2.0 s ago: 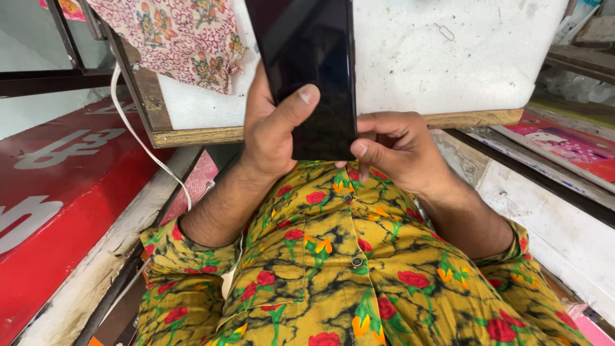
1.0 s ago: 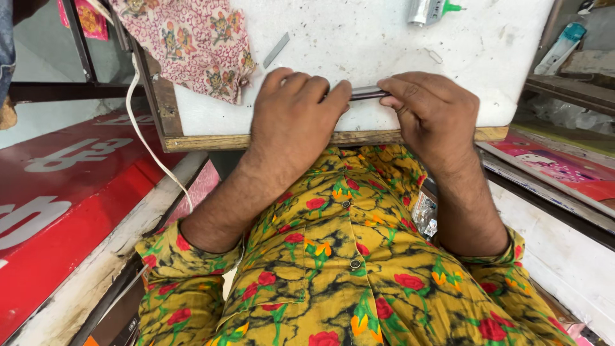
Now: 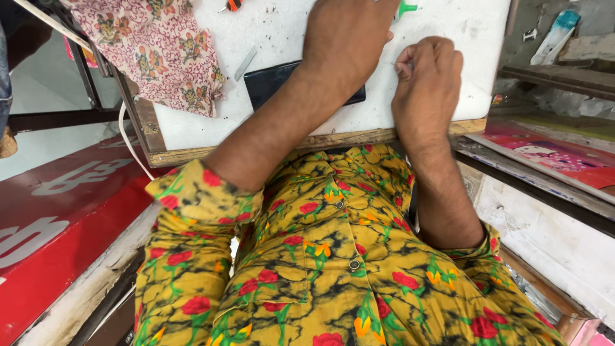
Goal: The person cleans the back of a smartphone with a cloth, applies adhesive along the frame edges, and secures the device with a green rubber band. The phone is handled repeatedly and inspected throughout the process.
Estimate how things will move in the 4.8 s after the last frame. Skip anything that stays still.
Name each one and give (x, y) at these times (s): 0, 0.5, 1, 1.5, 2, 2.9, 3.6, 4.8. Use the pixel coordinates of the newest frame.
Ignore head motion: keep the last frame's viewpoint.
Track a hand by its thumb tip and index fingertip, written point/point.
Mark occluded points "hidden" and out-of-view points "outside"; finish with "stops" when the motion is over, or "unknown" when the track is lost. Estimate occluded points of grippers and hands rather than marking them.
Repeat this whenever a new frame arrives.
glue tube with green nozzle: (397, 8) (376, 33) (376, 36) (376, 37) (378, 42) hidden hidden hidden
left hand: (378, 32)/outside (358, 53)/(385, 11) (361, 56)/(386, 17) (358, 57)/(385, 18) (363, 62)/(390, 26) (247, 111)/(246, 100) (252, 114)/(253, 106) (253, 113)/(256, 104)
right hand: (405, 69)/(407, 63) (415, 58)/(416, 52) (413, 58)/(413, 55) (413, 59)/(414, 56) (408, 59)/(409, 55) outside outside unknown

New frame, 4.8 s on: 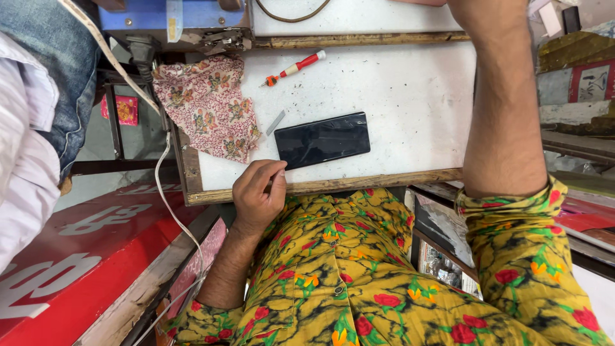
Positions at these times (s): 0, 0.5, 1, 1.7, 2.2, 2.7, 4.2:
black smartphone: (323, 140) (323, 140) (323, 140) (323, 140) (325, 142) (355, 151) (359, 181)
green rubber band: hidden hidden (419, 30) (367, 190) (388, 144) (379, 150) (383, 170)
left hand: (279, 169)/(282, 162) (280, 169)/(283, 162) (288, 170)/(288, 160) (309, 166)/(307, 165) (332, 159)/(326, 119) (343, 166)/(335, 146) (350, 192)/(349, 171)

